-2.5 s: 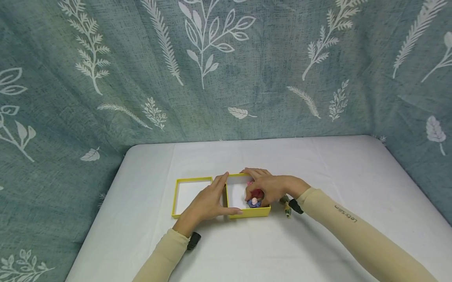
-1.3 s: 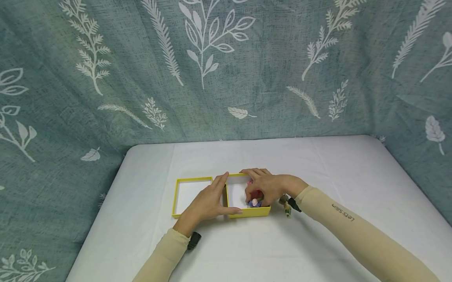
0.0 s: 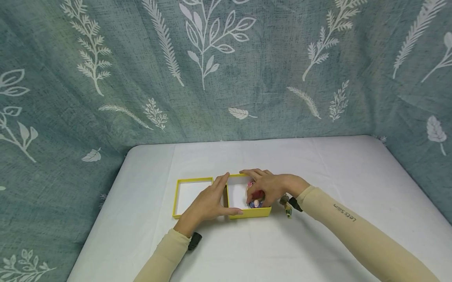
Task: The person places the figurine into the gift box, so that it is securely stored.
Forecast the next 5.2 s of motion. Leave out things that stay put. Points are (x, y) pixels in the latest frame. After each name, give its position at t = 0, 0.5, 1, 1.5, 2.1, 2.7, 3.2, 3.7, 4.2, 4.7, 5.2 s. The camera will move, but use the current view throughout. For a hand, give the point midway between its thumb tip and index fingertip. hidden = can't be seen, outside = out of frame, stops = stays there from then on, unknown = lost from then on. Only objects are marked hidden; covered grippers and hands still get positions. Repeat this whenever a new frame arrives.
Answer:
right hand: (259, 203) (259, 203) (259, 203) (258, 202) (268, 184) (284, 178) stops

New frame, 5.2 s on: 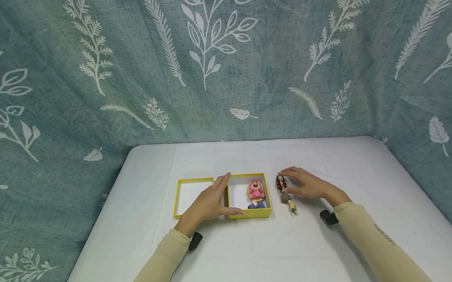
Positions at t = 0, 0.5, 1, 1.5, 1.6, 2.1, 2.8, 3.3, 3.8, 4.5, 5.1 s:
figurine with long black hair: (281, 183) (281, 183) (281, 182) (280, 181) (280, 180) (280, 179) (267, 181) (251, 189) (246, 190) (242, 192) (240, 193)
right hand: (284, 181) (282, 181) (282, 180) (282, 180) (282, 180) (282, 177) (269, 180) (254, 189) (249, 190) (244, 191) (243, 192)

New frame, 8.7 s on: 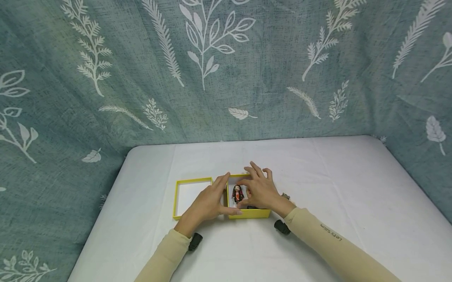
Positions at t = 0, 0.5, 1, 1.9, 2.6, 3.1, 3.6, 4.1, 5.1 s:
right hand: (242, 194) (242, 194) (242, 191) (273, 193) (291, 204) (289, 202) (290, 204) (291, 201) (291, 198)

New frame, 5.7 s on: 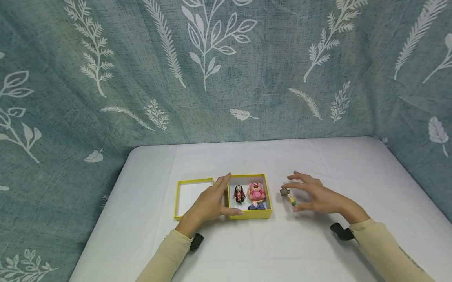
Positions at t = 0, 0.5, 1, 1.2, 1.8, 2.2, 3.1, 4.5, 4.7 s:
brown-haired figurine in yellow and green: (288, 196) (283, 192) (277, 191) (275, 191) (269, 188) (257, 190) (246, 195) (240, 203) (240, 203)
right hand: (290, 197) (285, 193) (280, 192) (279, 192) (272, 189) (260, 192) (249, 196) (245, 202) (246, 202)

